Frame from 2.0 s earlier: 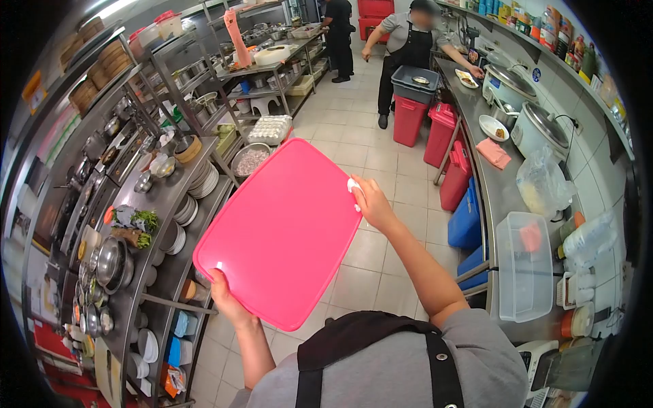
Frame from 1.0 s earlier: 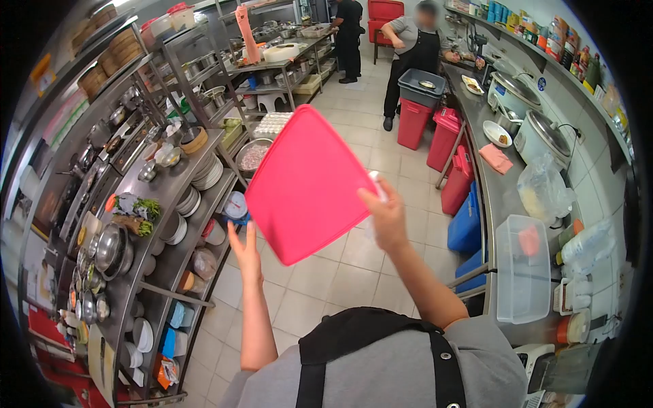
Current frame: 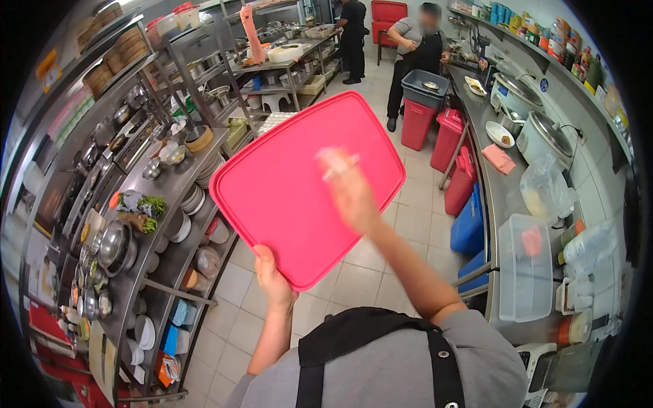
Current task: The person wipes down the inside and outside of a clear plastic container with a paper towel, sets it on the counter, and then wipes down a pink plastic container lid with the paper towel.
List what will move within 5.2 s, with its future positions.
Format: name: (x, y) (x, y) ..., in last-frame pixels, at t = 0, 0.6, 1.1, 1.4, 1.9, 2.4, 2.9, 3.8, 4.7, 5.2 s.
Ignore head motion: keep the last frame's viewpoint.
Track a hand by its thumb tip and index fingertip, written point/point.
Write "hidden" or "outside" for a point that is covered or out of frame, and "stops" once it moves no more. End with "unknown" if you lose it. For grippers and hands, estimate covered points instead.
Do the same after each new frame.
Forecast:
pink plastic container lid: (306, 189) (315, 200) (349, 192) (337, 196) (332, 202) (323, 200) (292, 189) (252, 171) (295, 194) (311, 178)
crumpled white paper towel: (340, 167) (388, 130) (276, 194) (279, 211) (301, 225) (284, 212) (268, 181) (243, 219) (309, 141) (318, 217)
left hand: (254, 245)/(273, 222) (264, 253)/(291, 237) (283, 233)/(308, 225) (275, 236)/(302, 225) (267, 233)/(290, 216) (261, 237)/(284, 221) (243, 238)/(267, 222) (208, 228)/(226, 208) (246, 231)/(270, 220) (252, 208)/(273, 200)
right hand: (330, 180)/(321, 160) (388, 132)/(389, 117) (283, 209)/(268, 170) (280, 223)/(267, 198) (310, 203)/(300, 188) (303, 228)/(284, 219) (282, 189)/(272, 178) (262, 220)/(243, 204) (317, 149)/(312, 136) (331, 226)/(320, 209)

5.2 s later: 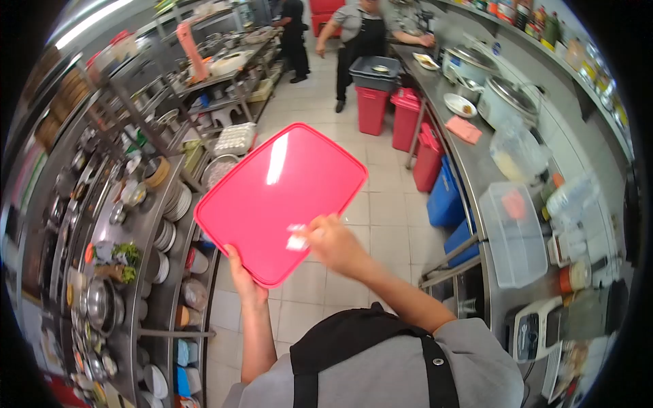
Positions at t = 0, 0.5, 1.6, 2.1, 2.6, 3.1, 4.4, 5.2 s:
pink plastic container lid: (281, 202) (453, 197) (528, 223) (533, 234) (533, 234) (533, 234) (533, 234) (536, 239)
crumpled white paper towel: (297, 239) hidden (509, 252) (479, 211) (465, 206) (493, 206) hidden (514, 280)
left hand: (225, 246)/(245, 230) (390, 194)/(402, 192) (490, 195)/(502, 215) (477, 193)/(486, 206) (483, 228)/(495, 218) (486, 227)/(496, 222) (468, 212)/(466, 209) (516, 198)/(506, 213)
right hand: (312, 245)/(297, 231) (444, 268)/(440, 261) (521, 240)/(517, 237) (487, 214)/(483, 212) (480, 204)/(479, 202) (501, 207)/(498, 205) (507, 272)/(519, 276) (523, 282)/(523, 281)

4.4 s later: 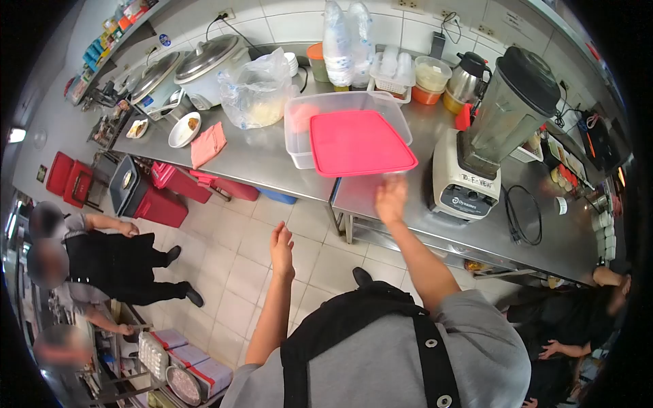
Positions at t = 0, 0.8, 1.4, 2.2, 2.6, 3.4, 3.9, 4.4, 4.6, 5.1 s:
pink plastic container lid: (359, 143) (363, 142) (359, 142) (303, 250) (301, 260) (306, 263) (311, 263) (305, 261) (305, 259) (299, 266)
crumpled white paper towel: hidden (394, 196) (399, 211) (389, 199) (363, 182) (356, 182) (365, 187) (381, 226) (384, 224) (383, 236)
left hand: (285, 228)/(282, 221) (300, 141)/(312, 155) (299, 159)/(310, 163) (264, 213)/(250, 222) (264, 218)/(248, 229) (274, 218)/(256, 231) (279, 221)/(261, 233) (272, 225)/(256, 238) (274, 218)/(258, 231) (312, 189)/(299, 193)
right hand: (379, 188)/(391, 174) (402, 187)/(402, 179) (401, 196)/(395, 186) (387, 187)/(389, 181) (347, 160)/(346, 160) (346, 168)/(350, 164) (349, 173)/(353, 172) (368, 212)/(371, 213) (372, 209)/(374, 210) (369, 225)/(371, 221)

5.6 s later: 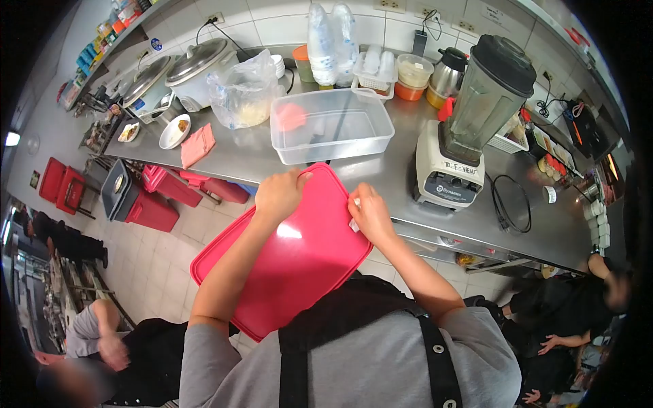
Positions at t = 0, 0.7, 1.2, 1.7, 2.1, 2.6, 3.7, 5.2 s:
pink plastic container lid: (286, 250) (289, 255) (288, 254) (280, 251) (284, 251) (286, 256) (285, 257) (290, 263)
crumpled white paper towel: (355, 216) (348, 189) (355, 220) (374, 249) (393, 223) (360, 195) (341, 215) (331, 191)
left hand: (309, 175)/(294, 183) (317, 181)/(302, 189) (312, 180)/(300, 191) (297, 177)/(283, 187) (306, 176)/(290, 186) (312, 180)/(295, 187) (305, 181)/(291, 193) (303, 185)/(290, 198)
right hand: (351, 201)/(357, 198) (338, 177)/(341, 173) (350, 208)/(355, 204) (365, 238)/(368, 235) (390, 202)/(379, 196) (350, 186)/(350, 182) (337, 197)/(336, 191) (327, 180)/(331, 172)

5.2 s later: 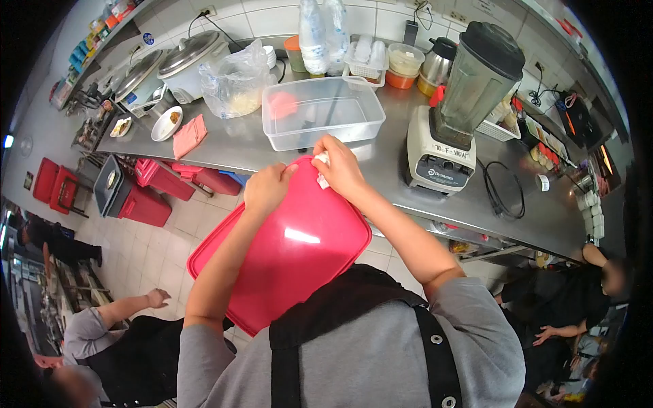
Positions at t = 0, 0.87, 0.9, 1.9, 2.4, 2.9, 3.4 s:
pink plastic container lid: (283, 246) (287, 244) (287, 244) (293, 239) (288, 238) (292, 235) (260, 193)
crumpled white paper towel: (322, 171) (351, 211) (352, 213) (334, 172) (351, 160) (334, 177) (367, 216)
left hand: (294, 166)/(282, 181) (302, 171)/(290, 186) (303, 171)/(290, 186) (312, 163)/(299, 178) (298, 162)/(287, 177) (313, 162)/(298, 175) (214, 137)/(212, 149)
right hand: (318, 161)/(322, 153) (352, 207)/(354, 204) (354, 209)/(355, 206) (331, 156)/(331, 151) (344, 138)/(338, 138) (332, 156)/(335, 166) (362, 196)/(365, 210)

